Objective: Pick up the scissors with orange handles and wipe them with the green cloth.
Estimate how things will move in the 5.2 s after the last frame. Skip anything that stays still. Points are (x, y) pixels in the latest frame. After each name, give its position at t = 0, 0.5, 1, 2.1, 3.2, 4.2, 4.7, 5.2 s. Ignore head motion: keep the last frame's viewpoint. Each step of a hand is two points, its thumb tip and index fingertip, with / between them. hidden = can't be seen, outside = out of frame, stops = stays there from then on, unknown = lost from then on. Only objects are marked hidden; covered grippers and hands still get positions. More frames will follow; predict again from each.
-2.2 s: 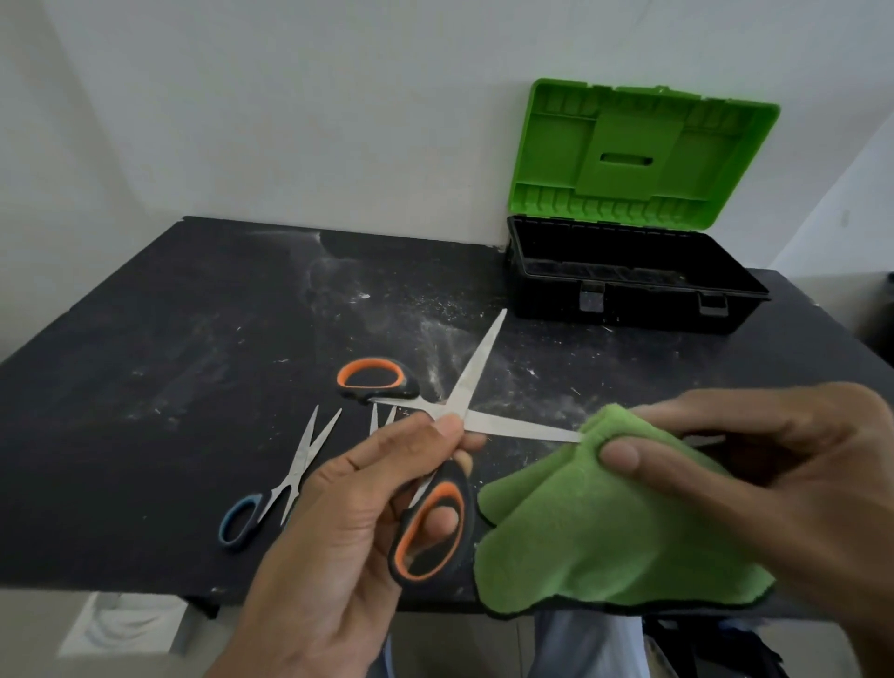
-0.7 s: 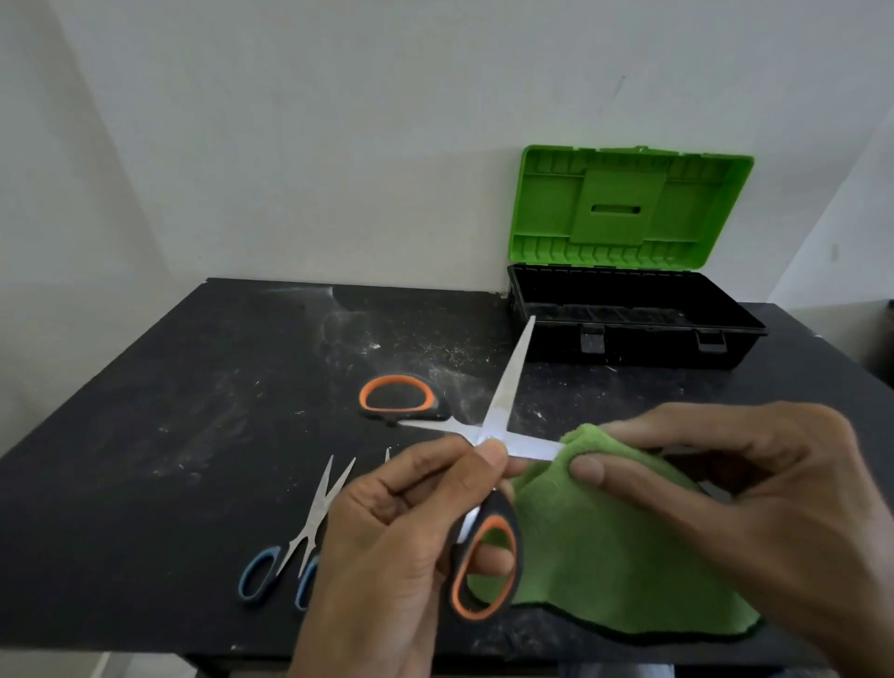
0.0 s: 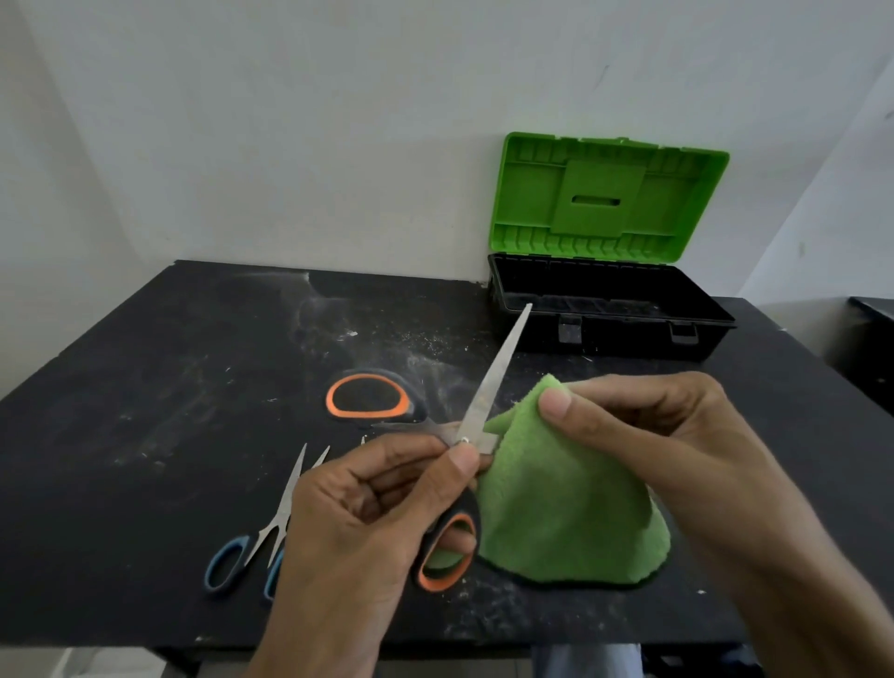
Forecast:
orange-handled scissors: (464, 439) (465, 434) (459, 433) (466, 439) (480, 431) (475, 438) (429, 418) (509, 461)
green cloth: (570, 496) (569, 545) (599, 557) (576, 546) (614, 560) (584, 570) (638, 544) (656, 503)
left hand: (483, 466)/(485, 451) (489, 454)/(488, 447) (474, 453)/(482, 451) (493, 466)/(481, 442) (504, 444)/(489, 430) (493, 451)/(483, 445) (441, 428)/(443, 426) (529, 485)/(534, 459)
right hand: (555, 404)/(528, 416) (552, 440)/(534, 448) (580, 465)/(567, 470) (549, 464)/(539, 470) (633, 491)/(599, 469) (572, 465)/(551, 482) (665, 443)/(635, 447) (673, 429)/(637, 414)

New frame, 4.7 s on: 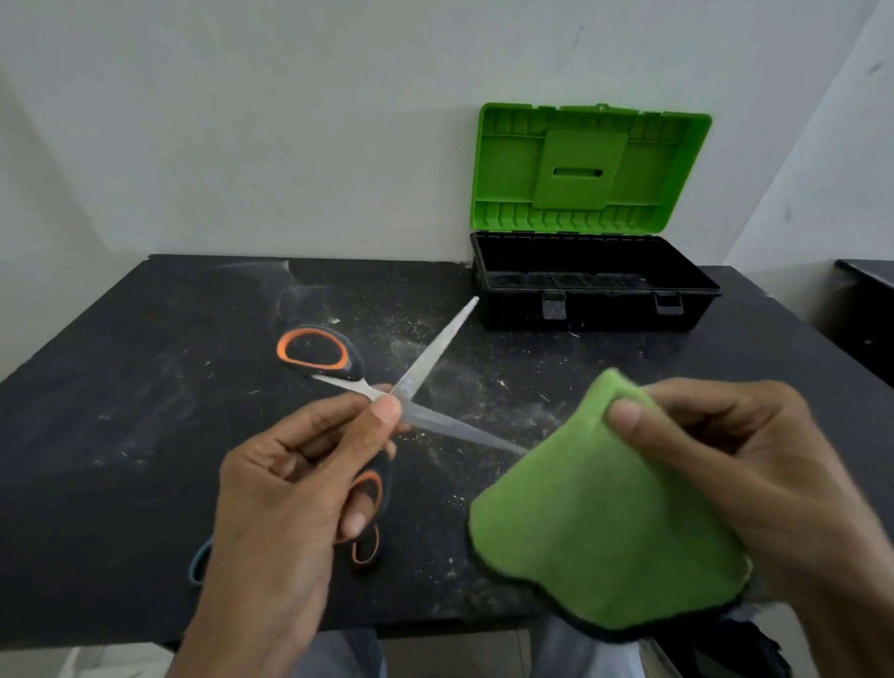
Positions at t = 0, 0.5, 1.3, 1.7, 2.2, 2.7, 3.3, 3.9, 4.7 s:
orange-handled scissors: (393, 401) (469, 441) (491, 443) (466, 469) (472, 476) (460, 491) (434, 478) (430, 480) (462, 493)
green cloth: (608, 517) (626, 475) (549, 515) (582, 545) (549, 536) (552, 562) (577, 561) (565, 556) (566, 553)
left hand: (403, 411)/(408, 409) (489, 464)/(496, 437) (516, 472)/(516, 454) (480, 495)/(484, 476) (482, 524)/(486, 467) (485, 541)/(471, 485) (442, 520)/(444, 464) (423, 535)/(435, 465) (458, 555)/(465, 484)
right hand: (633, 413)/(604, 420) (642, 399)/(605, 386) (537, 439)/(499, 421) (550, 455)/(530, 457) (520, 460)/(512, 468) (528, 481)/(522, 490) (549, 462)/(543, 483) (571, 456)/(544, 473) (566, 482)/(535, 459)

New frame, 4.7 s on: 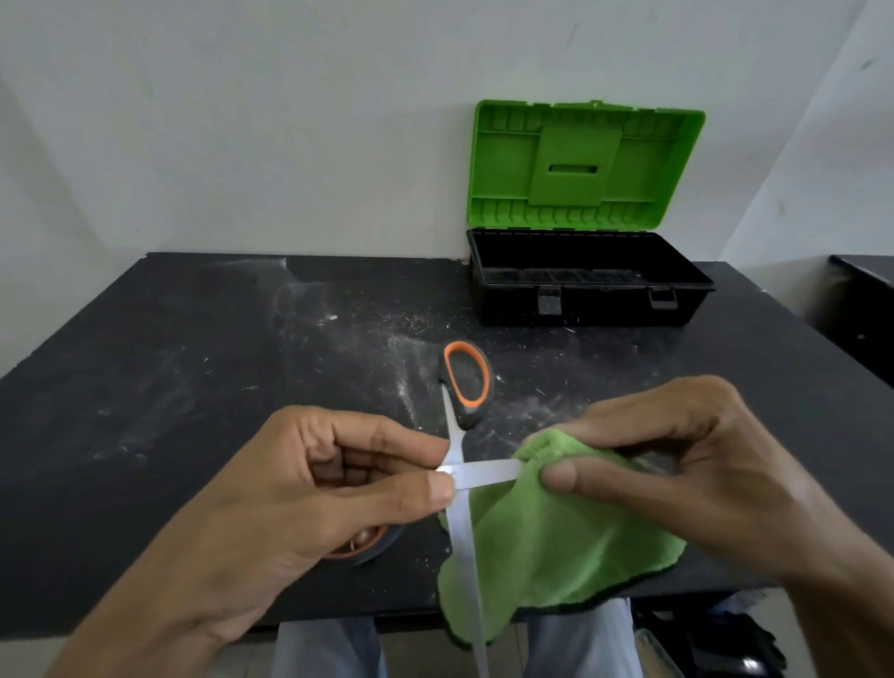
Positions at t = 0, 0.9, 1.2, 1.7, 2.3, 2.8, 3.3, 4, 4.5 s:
orange-handled scissors: (454, 475) (430, 475) (445, 484) (451, 480) (444, 478) (458, 442) (448, 434) (471, 438) (456, 429)
green cloth: (556, 534) (610, 574) (602, 586) (610, 589) (592, 588) (591, 566) (577, 552) (559, 529) (543, 531)
left hand: (450, 532)/(458, 469) (448, 506)/(447, 462) (484, 512)/(461, 481) (447, 514)/(462, 471) (442, 381)/(460, 455) (489, 448)/(394, 315) (461, 444)/(477, 461) (490, 441)/(490, 486) (475, 435)/(481, 476)
right hand: (556, 466)/(526, 444) (529, 461)/(554, 520) (519, 460)/(542, 526) (518, 449)/(546, 533) (518, 443)/(519, 533) (527, 437)/(535, 499) (530, 436)/(550, 492) (512, 458)/(500, 483) (504, 437)/(494, 467)

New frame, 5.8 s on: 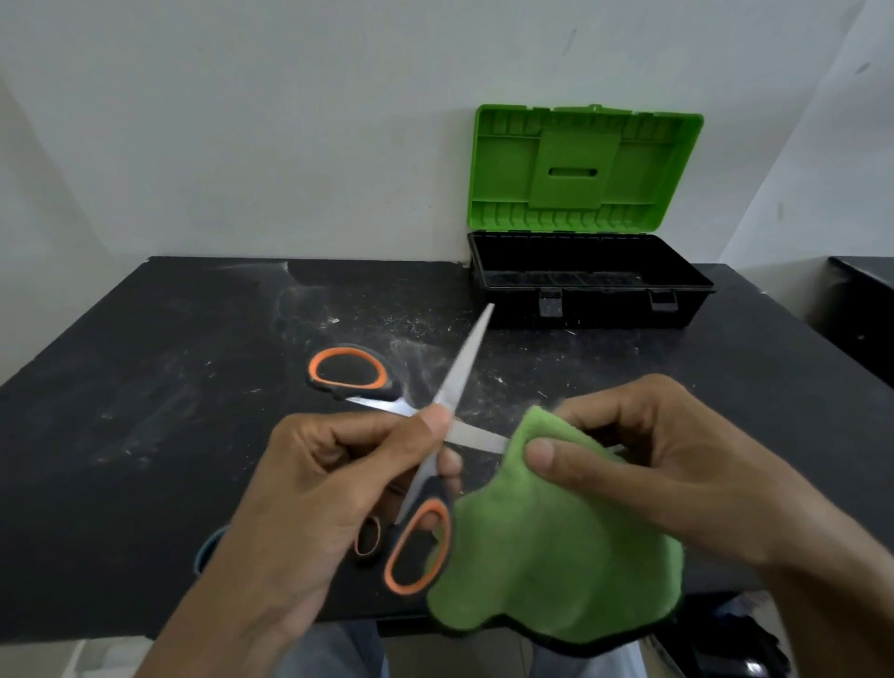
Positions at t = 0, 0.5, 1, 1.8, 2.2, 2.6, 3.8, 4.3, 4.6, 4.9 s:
orange-handled scissors: (437, 422) (438, 419) (423, 437) (464, 495) (476, 502) (477, 489) (463, 496) (446, 488) (425, 491) (451, 481)
green cloth: (559, 542) (582, 540) (561, 555) (591, 494) (568, 560) (569, 539) (564, 563) (567, 537) (610, 559) (605, 536)
left hand: (465, 428)/(455, 472) (459, 420)/(465, 472) (444, 434)/(442, 490) (506, 485)/(453, 555) (500, 499)/(464, 563) (499, 499)/(465, 546) (487, 503)/(443, 557) (465, 499)/(417, 555) (439, 491)/(396, 550) (466, 476)/(429, 526)
right hand: (534, 436)/(524, 475) (540, 429)/(536, 468) (531, 445)/(530, 489) (589, 420)/(557, 452) (530, 470)/(527, 496) (530, 461)/(538, 487) (518, 469)/(544, 499) (557, 456)/(542, 476) (590, 437)/(577, 482) (589, 432)/(564, 476)

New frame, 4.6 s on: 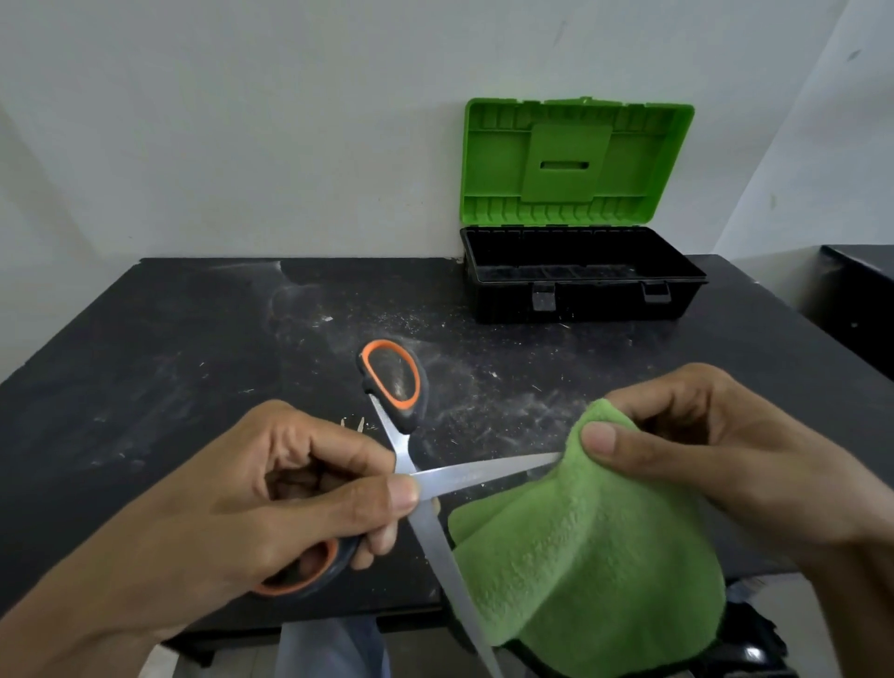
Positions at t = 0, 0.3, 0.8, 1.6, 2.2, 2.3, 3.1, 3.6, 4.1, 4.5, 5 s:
orange-handled scissors: (412, 485) (439, 475) (406, 476) (422, 471) (414, 478) (416, 485) (416, 382) (420, 407) (361, 374) (433, 370) (487, 352)
green cloth: (598, 548) (584, 527) (608, 494) (563, 513) (564, 556) (577, 569) (548, 524) (563, 560) (629, 497) (602, 470) (589, 485)
left hand: (425, 484)/(384, 544) (452, 469)/(418, 520) (410, 490)/(394, 486) (442, 472)/(413, 517) (431, 479)/(395, 528) (434, 489)/(400, 546) (437, 387)/(432, 422) (439, 409)/(430, 450) (364, 378)/(382, 394) (437, 373)/(453, 380) (501, 363)/(498, 360)
right hand: (577, 428)/(565, 473) (577, 423)/(553, 467) (641, 429)/(596, 421) (553, 458)/(518, 454) (508, 445)/(531, 501) (517, 451)/(566, 514) (535, 423)/(505, 464) (509, 438)/(534, 491) (593, 383)/(599, 433) (556, 368)/(570, 404) (541, 364)/(532, 406)

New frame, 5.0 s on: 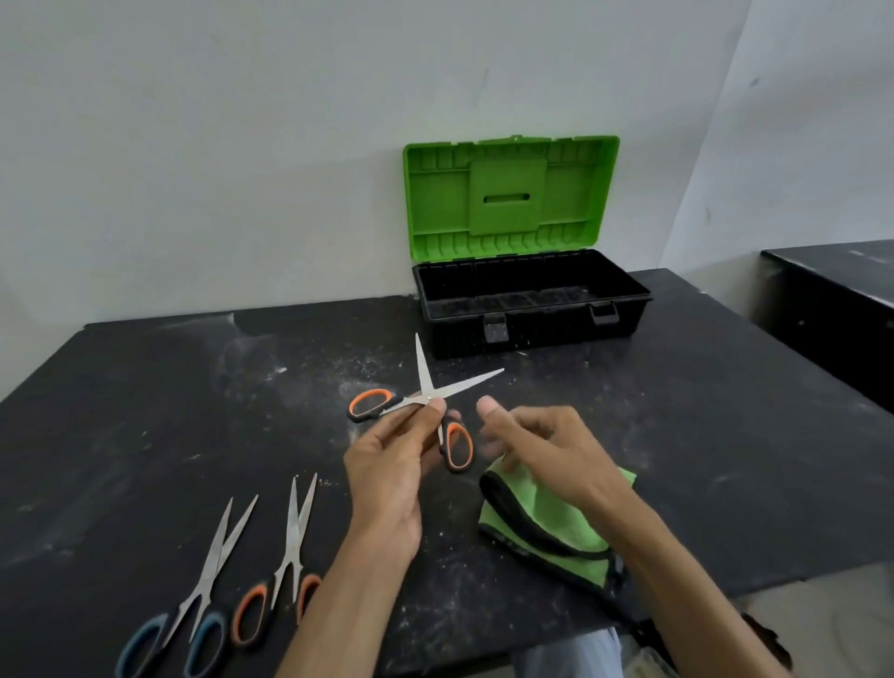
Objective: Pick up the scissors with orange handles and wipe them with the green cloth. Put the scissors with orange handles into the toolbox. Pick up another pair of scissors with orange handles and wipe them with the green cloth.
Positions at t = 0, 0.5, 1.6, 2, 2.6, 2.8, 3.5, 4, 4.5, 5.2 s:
orange-handled scissors: (429, 396) (482, 367) (485, 293) (490, 309) (492, 309) (496, 302) hidden hidden hidden hidden
orange-handled scissors: (292, 554) (292, 554) (292, 554) (292, 554) (292, 554) (292, 554) (292, 554) (292, 554) (280, 550) (346, 507)
left hand: (443, 406)/(442, 403) (447, 376)/(461, 403) (473, 284)/(465, 322) (454, 294)/(440, 277) (452, 295)/(442, 290) (451, 297)/(442, 293) (420, 318)/(400, 290) (281, 569)/(264, 535) (264, 608)/(257, 580) (349, 507)/(352, 504)
right hand: (482, 404)/(480, 446) (516, 397)/(510, 408) (507, 300)/(512, 304) (492, 311)/(504, 311) (505, 313)/(516, 308) (507, 311)/(517, 307) (452, 291)/(448, 300) (289, 540)/(317, 526) (327, 589)/(345, 567) (459, 499)/(502, 448)

